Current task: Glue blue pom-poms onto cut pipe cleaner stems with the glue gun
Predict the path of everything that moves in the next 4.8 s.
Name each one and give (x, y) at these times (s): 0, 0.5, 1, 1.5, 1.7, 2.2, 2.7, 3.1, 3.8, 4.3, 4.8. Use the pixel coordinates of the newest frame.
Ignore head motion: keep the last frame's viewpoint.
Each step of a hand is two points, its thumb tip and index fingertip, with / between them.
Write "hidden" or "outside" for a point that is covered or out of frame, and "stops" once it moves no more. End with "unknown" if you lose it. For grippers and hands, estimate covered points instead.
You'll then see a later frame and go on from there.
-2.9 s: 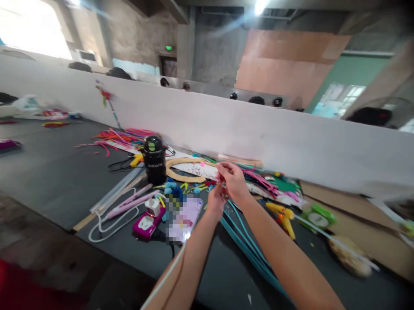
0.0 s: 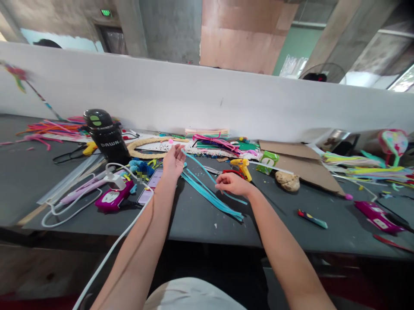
single light blue pipe cleaner: (210, 176) (217, 169) (212, 169) (212, 169) (212, 169) (212, 168) (212, 168) (211, 168) (188, 157) (206, 185) (203, 193)
left hand: (175, 145)/(180, 147) (208, 164)/(207, 153) (208, 156)/(209, 158) (204, 156)/(202, 159) (205, 158)/(203, 162) (205, 154)/(207, 154) (216, 162)/(214, 161) (213, 159)/(211, 159) (186, 149)/(184, 150) (222, 170)/(219, 172) (225, 182)/(219, 186)
right hand: (215, 186)/(217, 186) (217, 175)/(218, 176) (215, 177)/(215, 179) (214, 178)/(215, 180) (214, 176)/(215, 179) (214, 176)/(216, 179) (214, 173)/(216, 179) (209, 175)/(212, 182) (219, 187)/(227, 195) (222, 163)/(220, 168) (224, 161)/(223, 167)

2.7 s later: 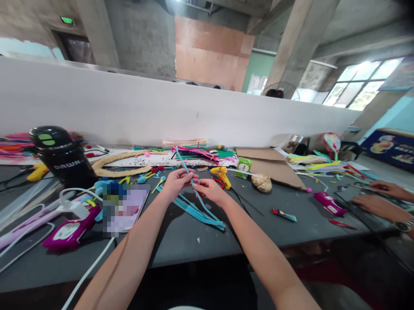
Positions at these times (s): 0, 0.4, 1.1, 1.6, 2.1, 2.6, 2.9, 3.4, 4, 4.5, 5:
single light blue pipe cleaner: (191, 181) (190, 181) (166, 172) (186, 199) (183, 208) (182, 191) (180, 173) (185, 179) (187, 191) (194, 196) (185, 198)
left hand: (194, 174)/(194, 173) (192, 171)/(190, 171) (164, 163)/(162, 164) (201, 181)/(199, 184) (204, 194)/(199, 198) (188, 187)/(189, 191) (173, 175)/(172, 181) (182, 167)/(182, 165) (200, 187)/(198, 195) (199, 199)/(196, 212) (203, 186)/(204, 188)
right hand: (193, 186)/(196, 191) (188, 188)/(193, 195) (199, 200)/(208, 206) (201, 174)/(200, 180) (203, 172)/(203, 178) (206, 171)/(205, 179) (208, 171)/(209, 178) (212, 167)/(210, 172) (210, 168)/(209, 173) (217, 165)/(216, 169) (205, 172)/(206, 177)

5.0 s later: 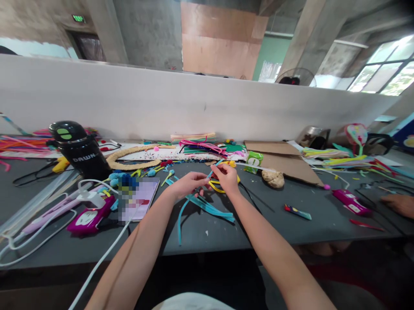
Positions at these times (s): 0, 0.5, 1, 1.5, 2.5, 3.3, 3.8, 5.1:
single light blue pipe cleaner: (193, 191) (183, 195) (185, 194) (187, 191) (186, 191) (186, 191) (182, 194) (179, 171)
scissors with yellow and red handles: (214, 183) (214, 183) (214, 183) (214, 183) (214, 183) (214, 183) (214, 183) (206, 171)
left hand: (211, 180)/(212, 182) (210, 174)/(206, 179) (210, 175)/(207, 180) (211, 178)/(208, 181) (210, 176)/(208, 180) (210, 175)/(206, 180) (205, 173)/(201, 178) (186, 165)/(186, 169)
right hand: (213, 166)/(214, 171) (208, 170)/(206, 174) (211, 167)/(209, 171) (211, 167)/(211, 173) (208, 170)/(208, 175) (212, 166)/(209, 170) (213, 166)/(210, 172) (208, 178)/(218, 181)

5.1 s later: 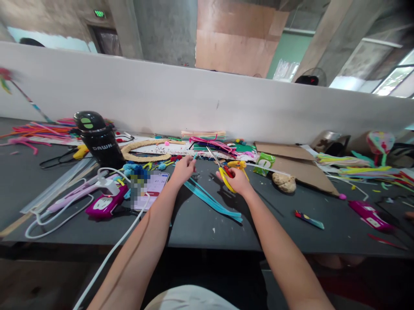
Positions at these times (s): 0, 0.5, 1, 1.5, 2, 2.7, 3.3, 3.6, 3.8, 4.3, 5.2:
single light blue pipe cleaner: (190, 166) (190, 161) (190, 162) (191, 162) (191, 162) (194, 166) (197, 177) (198, 176) (198, 177) (197, 177) (196, 169)
scissors with yellow and red handles: (222, 169) (216, 174) (216, 175) (216, 175) (216, 175) (217, 180) (219, 184) (218, 185) (218, 185) (219, 185) (226, 182)
left hand: (196, 161)/(196, 165) (196, 160)/(195, 165) (196, 160)/(195, 165) (196, 160)/(195, 166) (195, 160)/(195, 166) (197, 168)/(197, 172) (198, 177)/(198, 180) (198, 178)/(198, 180) (198, 178)/(198, 179) (196, 177)/(196, 177) (196, 172)/(197, 175)
right hand: (218, 176)/(228, 180) (214, 180)/(224, 185) (213, 181)/(225, 186) (213, 181)/(224, 186) (213, 181)/(221, 186) (215, 187)/(226, 193) (215, 191)/(228, 195) (216, 191)/(228, 195) (215, 190)/(228, 194) (216, 191)/(228, 194) (224, 182)/(232, 194)

